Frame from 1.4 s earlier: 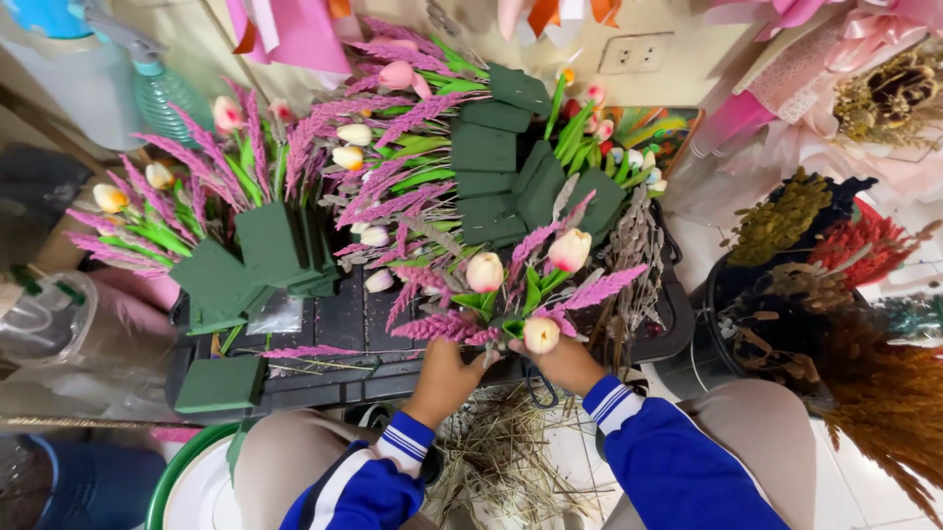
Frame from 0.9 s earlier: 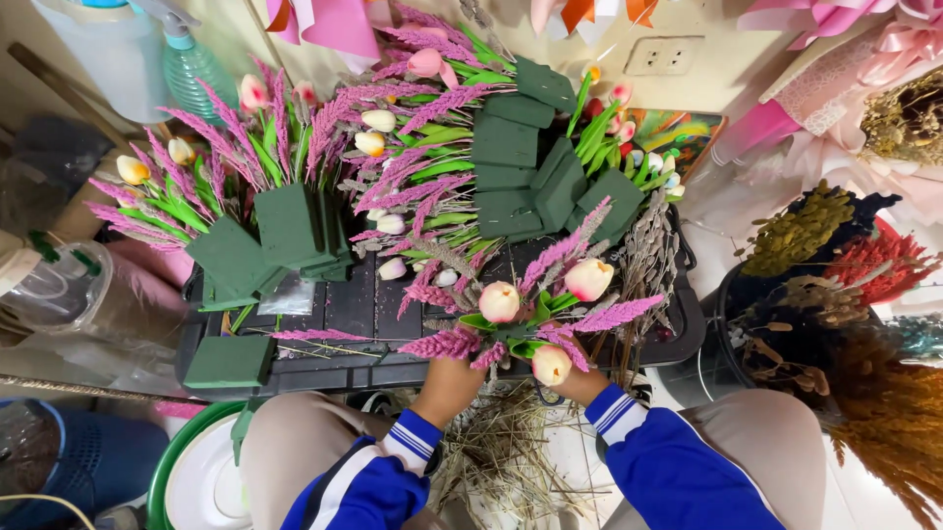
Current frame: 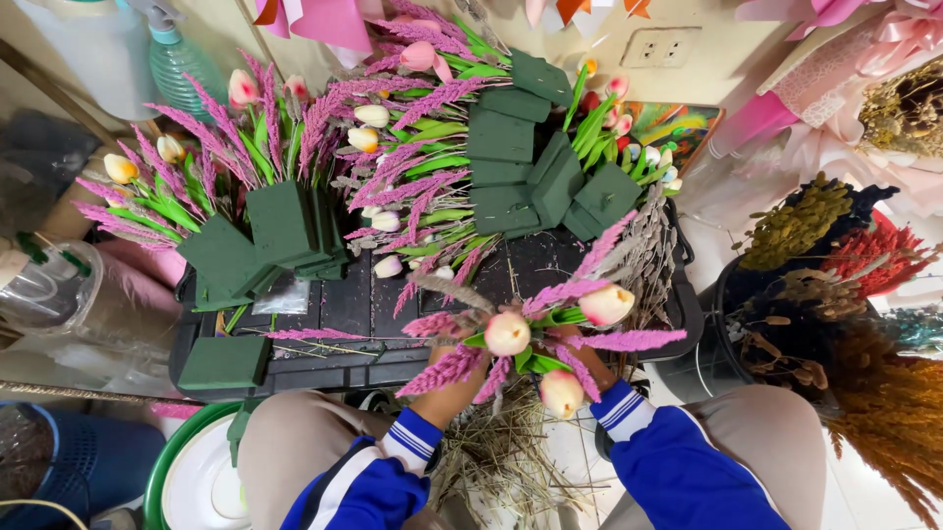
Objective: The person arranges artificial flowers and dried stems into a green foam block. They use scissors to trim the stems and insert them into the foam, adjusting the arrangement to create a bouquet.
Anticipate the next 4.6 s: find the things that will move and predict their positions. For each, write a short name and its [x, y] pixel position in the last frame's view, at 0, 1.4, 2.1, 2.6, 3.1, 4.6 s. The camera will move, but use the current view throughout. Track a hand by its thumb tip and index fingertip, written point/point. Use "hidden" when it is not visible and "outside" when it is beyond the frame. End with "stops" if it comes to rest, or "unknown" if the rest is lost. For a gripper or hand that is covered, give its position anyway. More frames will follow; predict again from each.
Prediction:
tulip bouquet in green foam block: [528, 339] [515, 344] [491, 272] [475, 270] [514, 287] [477, 249]
left hand: [487, 337]/[490, 312] [501, 340]/[497, 320] [499, 348]/[491, 331] [500, 338]/[488, 331] [487, 349]/[486, 329] [478, 322]/[471, 304]
right hand: [552, 377]/[532, 367] [544, 339]/[519, 335] [516, 352]/[511, 312] [527, 329]/[525, 304] [544, 320]/[540, 313] [498, 345]/[495, 337]

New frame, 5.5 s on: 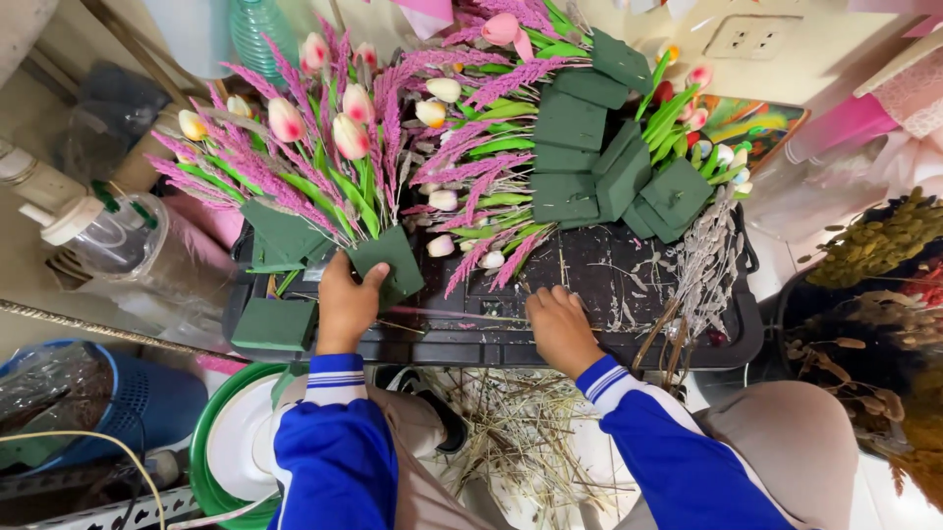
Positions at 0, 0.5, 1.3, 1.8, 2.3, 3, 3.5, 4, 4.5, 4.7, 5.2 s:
tulip bouquet in green foam block: [342, 199] [286, 181] [203, 202] [486, 203] [547, 218] [532, 235] [526, 231] stops
long pink dried stem: [405, 311] [419, 318] [488, 170] [606, 186] [673, 201] [685, 200] [629, 205] [583, 192] [572, 200] [586, 209] [578, 221]
dark-handled scissors: [564, 280] [564, 280] [564, 280] [564, 280] [564, 280] [564, 280] [564, 280] [588, 338] [603, 420] [597, 420] [579, 425]
left hand: [382, 266]/[365, 253] [357, 252]/[343, 234] [309, 246]/[285, 236] [520, 274]/[510, 253] [550, 285]/[544, 269] [547, 296]/[517, 278] [602, 328]/[604, 327] [569, 294]/[569, 295] [579, 302]/[576, 309] [586, 318]/[584, 324] [577, 328]/[575, 335]
right hand: [534, 324]/[537, 322] [521, 342]/[506, 322] [558, 275]/[548, 273] [584, 348]/[575, 340] [603, 359]/[593, 353] [613, 352]/[604, 346] [600, 357]/[594, 349] [596, 372]/[607, 352] [602, 423]/[579, 428] [593, 410]/[570, 423] [570, 416]/[561, 434]

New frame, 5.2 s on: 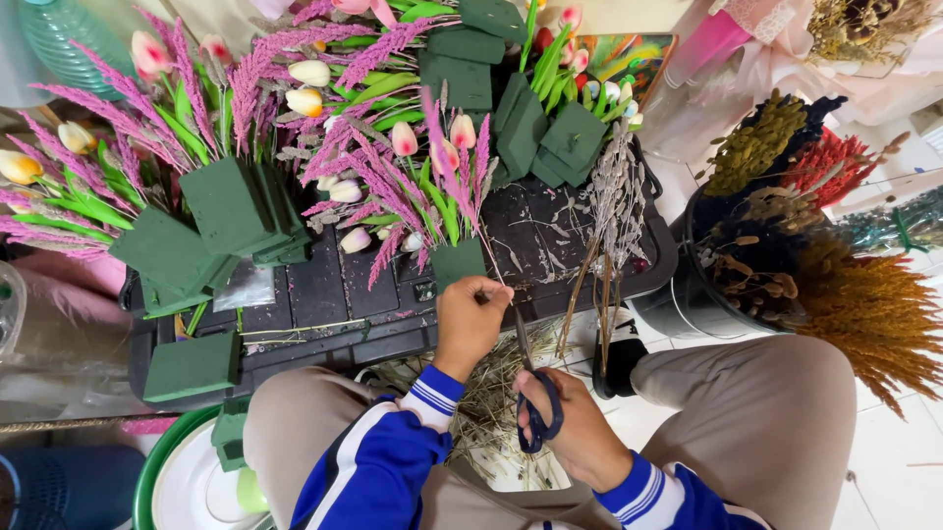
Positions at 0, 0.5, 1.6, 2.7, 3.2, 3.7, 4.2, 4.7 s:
tulip bouquet in green foam block: [439, 203] [439, 203] [438, 210] [532, 263] [543, 276] [542, 250] [535, 226] [443, 195]
long pink dried stem: [454, 177] [375, 167] [609, 163] [726, 238] [656, 294] [682, 263] [822, 195] [550, 206]
dark-handled scissors: [530, 380] [523, 278] [531, 253] stops
left hand: [508, 288]/[508, 295] [459, 267]/[456, 269] [457, 280]/[417, 274] [458, 294]/[478, 267] [464, 282]/[474, 257] [483, 286]/[465, 295] [478, 289]/[484, 264] [454, 276]/[494, 270]
right hand: [519, 375]/[515, 393] [515, 300]/[533, 288] [550, 236]/[547, 227] [588, 251]/[576, 248] [541, 271]/[572, 300] [572, 263]/[565, 267] [851, 194]/[818, 211] [552, 277]/[554, 275]

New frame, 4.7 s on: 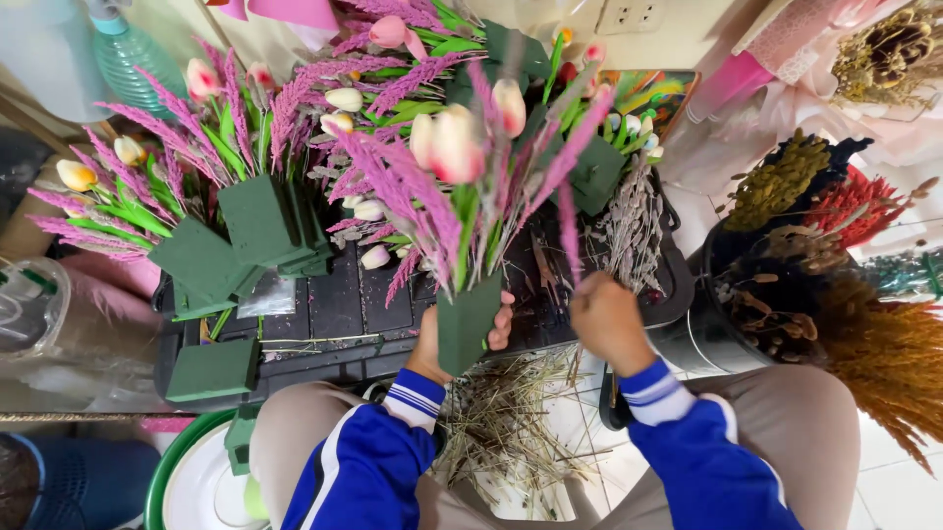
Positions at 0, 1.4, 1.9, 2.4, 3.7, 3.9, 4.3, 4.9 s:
tulip bouquet in green foam block: [464, 221] [492, 225] [500, 228] [503, 231] [502, 230] [501, 229] [497, 226] [495, 225]
pink dried stem: hidden [499, 181] [539, 146] [578, 126] [515, 140] [518, 139] [508, 169] [504, 168]
left hand: [470, 299]/[510, 296] [499, 299]/[490, 274] [495, 294]/[489, 271] [499, 300]/[493, 278] [498, 299]/[492, 274] [494, 295]/[489, 274] [487, 297]/[482, 274] [487, 301]/[481, 272]
right hand: [567, 305]/[569, 303] [503, 264]/[503, 263] [520, 246]/[509, 246] [526, 218]/[517, 217] [514, 244]/[506, 247] [509, 248]/[503, 254] [504, 259]/[500, 265] [501, 263]/[500, 271]

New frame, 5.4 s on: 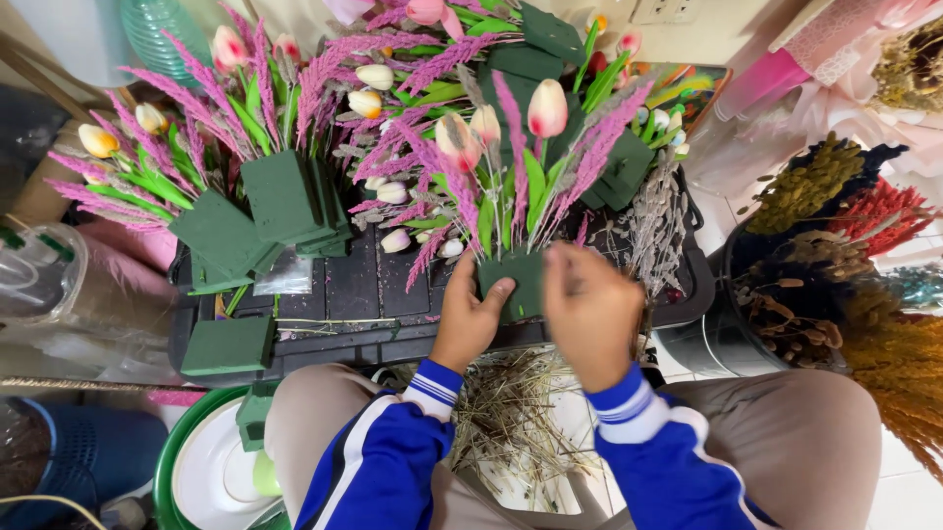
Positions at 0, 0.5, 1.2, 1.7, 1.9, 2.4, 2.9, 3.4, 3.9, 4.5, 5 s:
tulip bouquet in green foam block: [513, 206] [464, 190] [474, 196] [509, 200] [506, 204] [509, 203] [511, 207] [520, 209] [523, 213] [514, 208] [572, 211]
long pink dried stem: [582, 233] [578, 256] [580, 256] [655, 138] [607, 120] [586, 122] [551, 136] [586, 152] [583, 158] [540, 155] [604, 136]
pink dried stem: [517, 155] [459, 139] [484, 151] [516, 155] [520, 160] [522, 159] [526, 166] [536, 163] [541, 168] [517, 163] hidden
left hand: [507, 275]/[499, 246] [478, 257]/[463, 229] [491, 263]/[476, 234] [508, 267]/[498, 245] [510, 271]/[501, 250] [509, 274]/[500, 251] [513, 275]/[504, 250] [509, 281]/[502, 257] [511, 285]/[502, 263] [513, 278]/[504, 248] [554, 309]/[530, 266]
right hand: [555, 253]/[549, 254] [568, 324]/[579, 324] [589, 322]/[592, 314] [565, 230]/[561, 220] [535, 226]/[531, 222] [529, 221]/[522, 218] [521, 241]/[515, 242] [527, 250]/[528, 251] [531, 256]/[529, 267] [528, 261]/[533, 255] [548, 288]/[566, 246]

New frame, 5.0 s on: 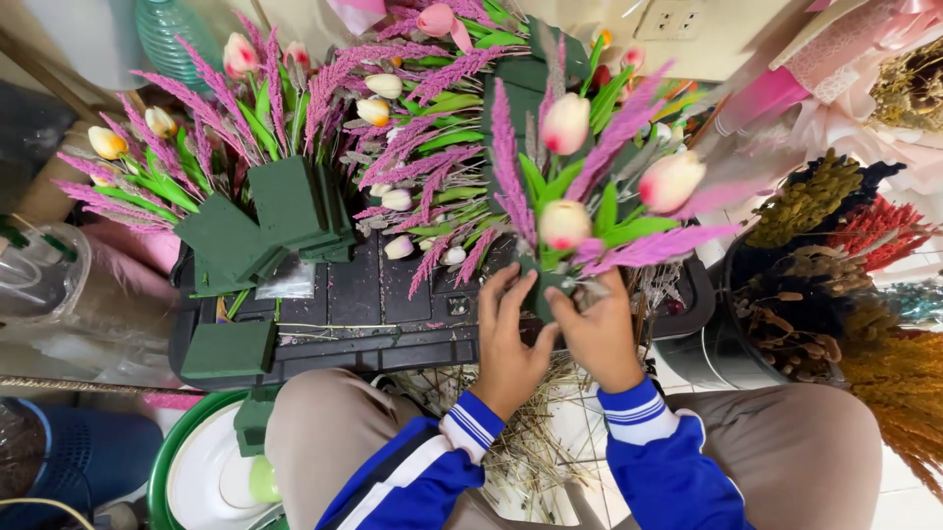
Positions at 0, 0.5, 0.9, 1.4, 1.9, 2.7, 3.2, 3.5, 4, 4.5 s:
tulip bouquet in green foam block: [575, 221] [572, 239] [523, 237] [503, 260] [512, 276] [515, 277] [567, 263] [581, 258] stops
long pink dried stem: [607, 147] [599, 134] [524, 137] hidden hidden hidden [599, 155] [612, 169] [627, 173] [606, 162]
left hand: [556, 317]/[533, 274] [537, 304]/[516, 261] [487, 289]/[503, 254] [483, 299]/[502, 313] [505, 287]/[526, 301] [493, 293]/[524, 287] [522, 305]/[536, 274] [546, 323]/[533, 286] [553, 324]/[538, 300] [552, 321]/[532, 299]
right hand: [550, 296]/[568, 255] [557, 316]/[564, 275] [540, 337]/[529, 286] [534, 308]/[522, 303] [538, 315]/[523, 315] [541, 325]/[524, 321] [569, 306]/[550, 276] [550, 299]/[549, 270] [565, 285]/[560, 262] [573, 280]/[566, 262]

